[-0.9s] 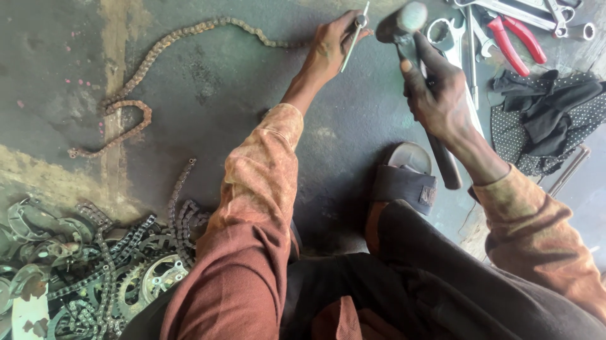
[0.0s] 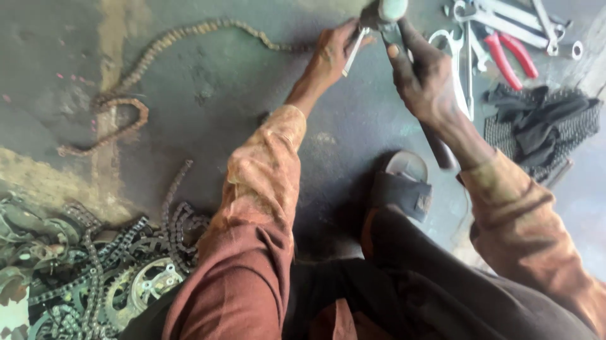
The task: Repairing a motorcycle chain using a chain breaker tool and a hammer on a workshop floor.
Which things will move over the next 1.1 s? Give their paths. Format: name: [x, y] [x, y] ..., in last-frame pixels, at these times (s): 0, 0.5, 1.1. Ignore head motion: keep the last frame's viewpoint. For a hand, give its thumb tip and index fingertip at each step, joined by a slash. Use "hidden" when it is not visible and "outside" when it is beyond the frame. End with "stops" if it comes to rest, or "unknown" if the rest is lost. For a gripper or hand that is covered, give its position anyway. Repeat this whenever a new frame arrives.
small steel sledge hammer: [407, 61] [412, 123] [411, 125]
chain breaker tool with T-handle: [356, 42] [360, 30] [335, 5]
left hand: [371, 35]/[370, 23] [371, 33]/[370, 18] [347, 7]/[341, 10]
right hand: [397, 49]/[403, 20] [390, 121]/[400, 91] [397, 124]/[393, 99]

